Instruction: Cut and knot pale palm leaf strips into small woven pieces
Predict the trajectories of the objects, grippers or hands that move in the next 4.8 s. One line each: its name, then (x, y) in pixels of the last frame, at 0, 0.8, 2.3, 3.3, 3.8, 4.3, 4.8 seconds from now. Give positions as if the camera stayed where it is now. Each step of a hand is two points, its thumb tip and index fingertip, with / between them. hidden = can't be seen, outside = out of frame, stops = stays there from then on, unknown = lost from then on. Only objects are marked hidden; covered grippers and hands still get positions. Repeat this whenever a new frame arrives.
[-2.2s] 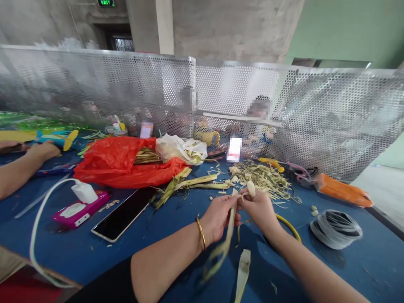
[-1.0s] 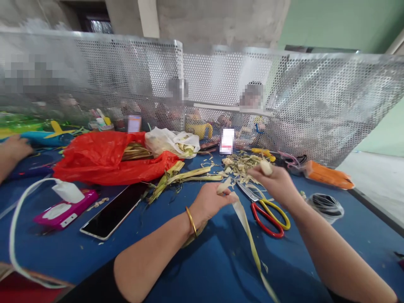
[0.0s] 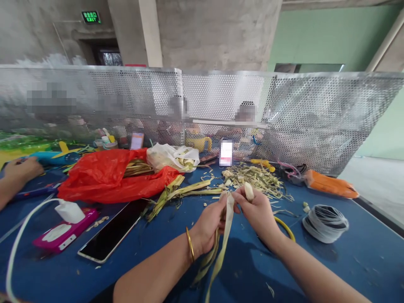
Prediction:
bunch of pale palm leaf strips: (219, 227) (222, 231) (217, 228) (222, 234) (225, 236) (227, 229) (229, 225)
small rolled leaf piece: (249, 192) (240, 192) hidden hidden hidden hidden hidden
left hand: (228, 190)/(237, 212) (229, 193)/(230, 207) (231, 196)/(223, 203) (232, 195)/(234, 212) (233, 202)/(232, 218) (232, 193)/(236, 213) (233, 195)/(231, 210)
right hand: (234, 193)/(236, 203) (233, 196)/(233, 194) (233, 197)/(228, 191) (239, 195)/(232, 189) (236, 195)/(228, 194) (241, 192)/(236, 197) (242, 191)/(239, 197)

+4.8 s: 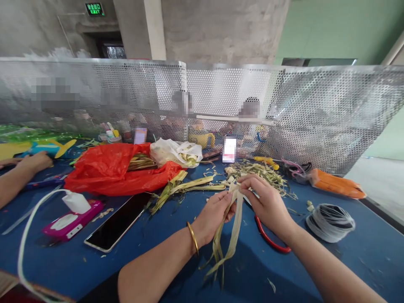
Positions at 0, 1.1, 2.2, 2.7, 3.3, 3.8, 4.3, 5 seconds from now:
bunch of pale palm leaf strips: (232, 221) (229, 213) (228, 228) (226, 229) (220, 222) (219, 218) (214, 222) (210, 218)
red and yellow handled scissors: (264, 231) (264, 231) (264, 231) (264, 231) (264, 231) (264, 231) (264, 217) (258, 214)
left hand: (237, 191)/(234, 206) (235, 192)/(238, 193) (237, 203)/(243, 203) (235, 199)/(238, 205) (239, 197)/(238, 211) (238, 195)/(238, 208) (233, 194)/(234, 205) (229, 187)/(229, 197)
right hand: (246, 187)/(243, 193) (245, 189)/(240, 178) (243, 191)/(239, 187) (239, 193)/(235, 192) (238, 193)/(237, 189) (240, 193)/(238, 187) (276, 224)/(263, 209) (249, 227)/(248, 202)

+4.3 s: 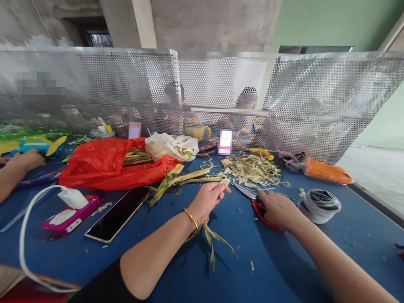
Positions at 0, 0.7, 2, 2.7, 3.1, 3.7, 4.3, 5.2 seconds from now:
bunch of pale palm leaf strips: (210, 210) (207, 207) (208, 208) (221, 209) (240, 222) (227, 201) (224, 202) (244, 205)
red and yellow handled scissors: (258, 204) (251, 201) (247, 205) (250, 201) (277, 217) stops
left hand: (228, 184)/(230, 194) (224, 177)/(225, 186) (227, 179)/(228, 189) (231, 175)/(233, 181) (242, 182)/(245, 186) (219, 178)/(220, 185) (213, 177)/(215, 179) (245, 208)/(237, 217)
right hand: (269, 210)/(258, 197) (244, 213)/(242, 191) (238, 209)/(237, 206) (247, 195)/(247, 195) (232, 191)/(230, 200) (229, 202)/(230, 217) (227, 207)/(233, 216) (249, 206)/(252, 213)

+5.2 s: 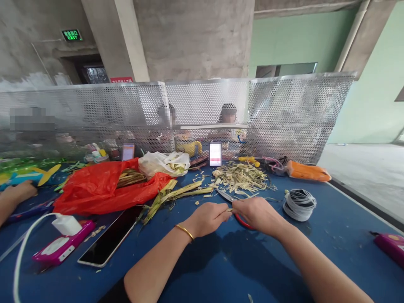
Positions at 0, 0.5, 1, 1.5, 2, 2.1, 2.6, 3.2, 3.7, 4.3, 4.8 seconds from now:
bunch of pale palm leaf strips: (230, 210) (229, 208) (227, 208) (224, 208) (226, 212) (226, 212) (229, 214) (230, 216) (230, 215) (220, 216) (216, 199)
left hand: (231, 211)/(225, 221) (226, 209)/(220, 220) (222, 209)/(218, 222) (228, 216)/(222, 215) (230, 214)/(228, 223) (230, 214)/(226, 221) (230, 218)/(223, 227) (228, 215)/(222, 228) (226, 214)/(222, 226) (225, 202)/(227, 215) (217, 200)/(219, 202)
right hand: (235, 210)/(239, 216) (236, 207)/(244, 216) (236, 207)/(243, 217) (235, 206)/(238, 215) (229, 208)/(228, 211) (229, 206)/(230, 211) (231, 206)/(232, 212) (230, 206)/(231, 212) (228, 205)/(231, 211) (229, 201)/(231, 208) (226, 245)/(230, 252)

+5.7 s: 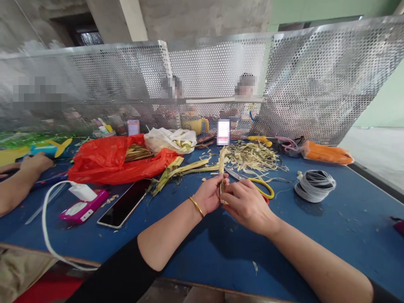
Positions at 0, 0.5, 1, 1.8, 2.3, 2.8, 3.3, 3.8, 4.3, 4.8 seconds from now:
bunch of pale palm leaf strips: (222, 173) (216, 175) (214, 176) (243, 183) (238, 181) (229, 188) stops
left hand: (223, 175)/(227, 176) (219, 175)/(220, 175) (217, 175)/(218, 175) (245, 187)/(241, 197) (232, 186)/(227, 195) (234, 177)/(233, 192) (238, 184)/(236, 196) (239, 186)/(235, 194) (232, 182)/(234, 192) (235, 185)/(234, 195)
right hand: (222, 202)/(220, 199) (222, 199)/(222, 200) (225, 198)/(224, 204) (239, 178)/(241, 182) (247, 174)/(249, 177) (233, 182)/(237, 188) (238, 181)/(242, 185) (237, 181)/(241, 187) (243, 179)/(240, 172) (240, 184)/(239, 191)

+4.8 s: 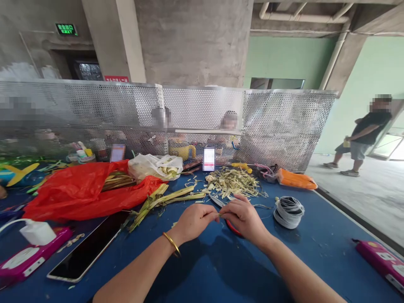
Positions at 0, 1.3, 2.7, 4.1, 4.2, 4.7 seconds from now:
bunch of pale palm leaf strips: (211, 216) (198, 220) (191, 221) (190, 257) (189, 254) (187, 247)
spool of grey-white thread: (288, 212) (288, 212) (288, 212) (288, 212) (288, 212) (277, 209)
left hand: (218, 214)/(218, 224) (211, 212)/(212, 223) (208, 206)/(210, 216) (221, 217)/(217, 224) (219, 215)/(214, 221) (213, 208)/(210, 213)
right hand: (223, 213)/(222, 220) (245, 223)/(240, 217) (262, 212)/(259, 216) (241, 219)/(243, 218) (260, 197)/(270, 195) (278, 207)/(275, 192)

